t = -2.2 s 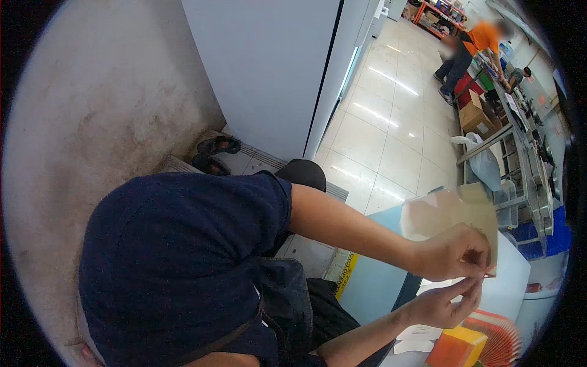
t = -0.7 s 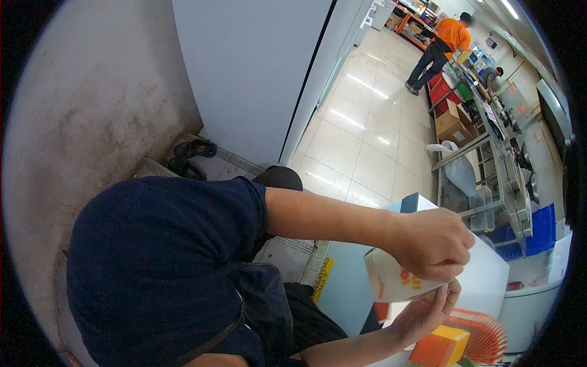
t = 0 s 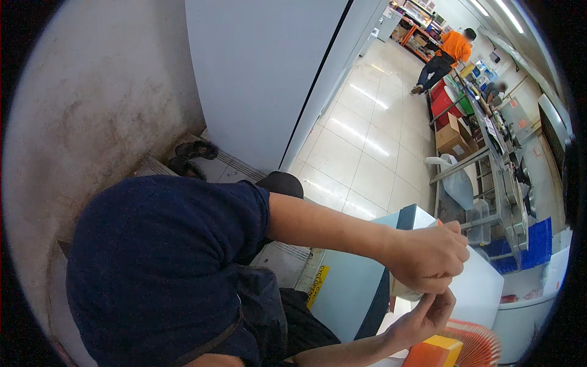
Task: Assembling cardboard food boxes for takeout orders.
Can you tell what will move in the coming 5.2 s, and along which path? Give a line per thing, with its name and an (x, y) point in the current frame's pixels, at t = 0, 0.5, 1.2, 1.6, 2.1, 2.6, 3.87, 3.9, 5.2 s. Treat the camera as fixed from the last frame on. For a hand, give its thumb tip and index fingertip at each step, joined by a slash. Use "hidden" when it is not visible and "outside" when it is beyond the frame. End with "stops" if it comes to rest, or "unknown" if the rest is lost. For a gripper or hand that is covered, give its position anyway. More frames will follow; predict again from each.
printed cardboard food box: (408, 286) (405, 301) (440, 298) (467, 264) (459, 254) (429, 271) (430, 256) (430, 256) (355, 322)
left hand: (444, 282)/(434, 276) (449, 289)/(437, 281) (394, 323)/(464, 267) (433, 289)/(471, 226) (458, 262)/(468, 207) unknown
right hand: (439, 288)/(439, 285) (438, 298)/(445, 293) (467, 325)/(476, 308) (452, 298)/(463, 283) (443, 286)/(449, 283) (447, 301)/(452, 300) (445, 296)/(450, 293) (445, 296)/(450, 293) (239, 355)/(267, 359)

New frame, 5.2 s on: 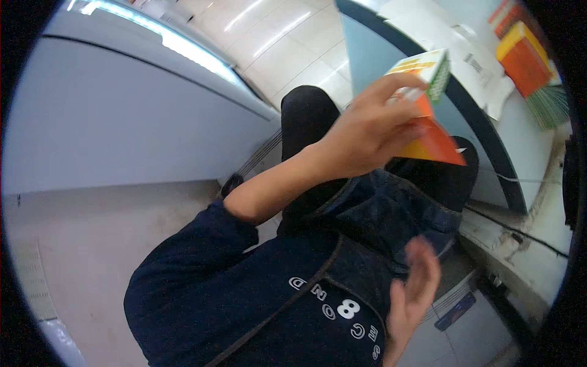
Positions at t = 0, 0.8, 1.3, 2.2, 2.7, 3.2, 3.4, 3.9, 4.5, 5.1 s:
printed cardboard food box: (426, 108) (407, 55) (394, 32) (419, 63) (413, 69) (408, 74) (404, 66) (406, 63) (409, 66) (461, 45)
left hand: (421, 135)/(424, 120) (466, 92)/(456, 86) (443, 63)/(434, 56) (414, 62)/(412, 51) (413, 66)/(409, 57) (404, 68)/(397, 64) (400, 58)/(393, 52) (395, 55)/(392, 47) (393, 56)/(393, 48) (449, 60)/(442, 50)
right hand: (403, 268)/(425, 241) (408, 257)/(413, 262) (399, 314)/(401, 318) (356, 341)/(356, 342) (341, 333)/(341, 333) (331, 327)/(331, 327) (339, 325)/(339, 324) (359, 309)/(359, 307) (378, 302)/(378, 300) (452, 89)/(464, 65)

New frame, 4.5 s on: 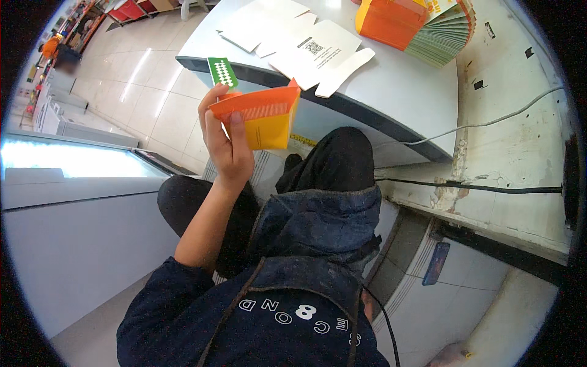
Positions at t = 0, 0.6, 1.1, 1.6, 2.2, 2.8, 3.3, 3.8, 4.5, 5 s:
printed cardboard food box: (255, 108) (284, 71) (218, 50) (211, 44) (212, 44) (197, 54) (198, 65) (204, 65) (213, 64) (213, 66)
left hand: (233, 111)/(233, 98) (274, 101)/(265, 89) (221, 71)/(201, 40) (210, 65)/(165, 33) (208, 62)/(179, 34) (200, 68)/(174, 43) (182, 63)/(153, 50) (192, 62)/(160, 48) (203, 63)/(166, 47) (205, 64)/(165, 47)
right hand: (359, 298)/(359, 295) (288, 137)/(290, 101) (241, 97)/(236, 83) (235, 94)/(236, 88) (235, 99)/(236, 90) (222, 112)/(224, 95) (413, 263)/(429, 266) (412, 279)/(431, 283) stops

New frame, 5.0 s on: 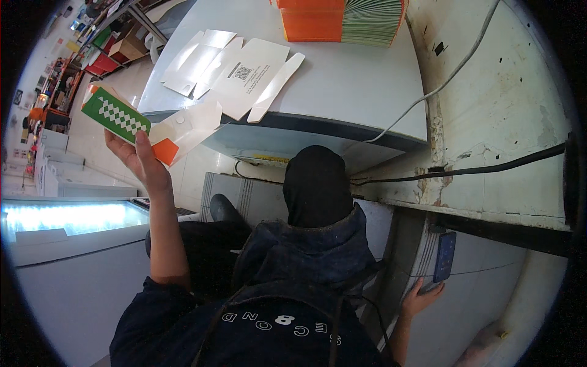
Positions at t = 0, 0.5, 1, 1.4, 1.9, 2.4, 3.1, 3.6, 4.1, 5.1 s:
smartphone: (445, 257) (449, 260) (449, 261) (450, 262) (450, 260) (450, 261) (450, 260) (451, 260) (451, 260) (433, 268)
right hand: (425, 278)/(445, 281) (436, 274)/(457, 273) (439, 275)/(460, 276) (439, 275)/(460, 277) (438, 275)/(457, 271) (438, 275)/(458, 272) (439, 275)/(459, 272) (439, 274)/(459, 272) (439, 275)/(460, 272) (273, 199)/(269, 166)

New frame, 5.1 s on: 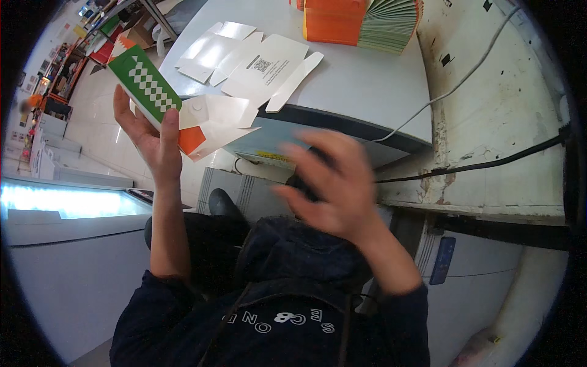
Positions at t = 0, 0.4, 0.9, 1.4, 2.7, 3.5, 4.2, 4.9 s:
printed cardboard food box: (176, 106) (129, 116) (191, 119) (186, 97) (168, 87) (177, 86) (180, 86) (187, 87)
left hand: (168, 107)/(120, 90) (124, 110)/(99, 105) (194, 116)/(156, 101) (200, 107)/(154, 78) (204, 103)/(121, 97) (202, 98)/(161, 69) (197, 99)/(153, 74) (199, 103)/(145, 74)
right hand: (295, 186)/(298, 151) (157, 148)/(151, 134) (203, 119)/(199, 114) (212, 95)/(210, 89) (209, 93)/(203, 91) (215, 94)/(213, 90) (212, 102)/(218, 101) (213, 96)/(211, 80)

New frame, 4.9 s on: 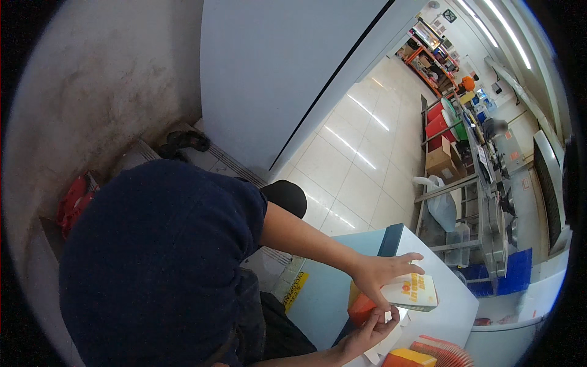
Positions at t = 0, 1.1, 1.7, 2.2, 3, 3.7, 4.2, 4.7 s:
printed cardboard food box: (398, 295) (381, 296) (369, 292) (371, 298) (367, 285) (368, 281) (392, 282) (403, 303)
left hand: (384, 308)/(425, 268) (399, 301)/(394, 301) (392, 310)/(397, 307) (390, 311)/(392, 309) (387, 311)/(388, 310) (389, 311)/(387, 310) (404, 286)/(402, 288) (418, 258)/(422, 266)
right hand: (382, 311)/(392, 306) (388, 316)/(400, 320) (391, 318)/(398, 311) (389, 319)/(389, 318) (386, 312)/(388, 308) (384, 313)/(388, 309) (387, 311)/(389, 310) (400, 337)/(406, 321)

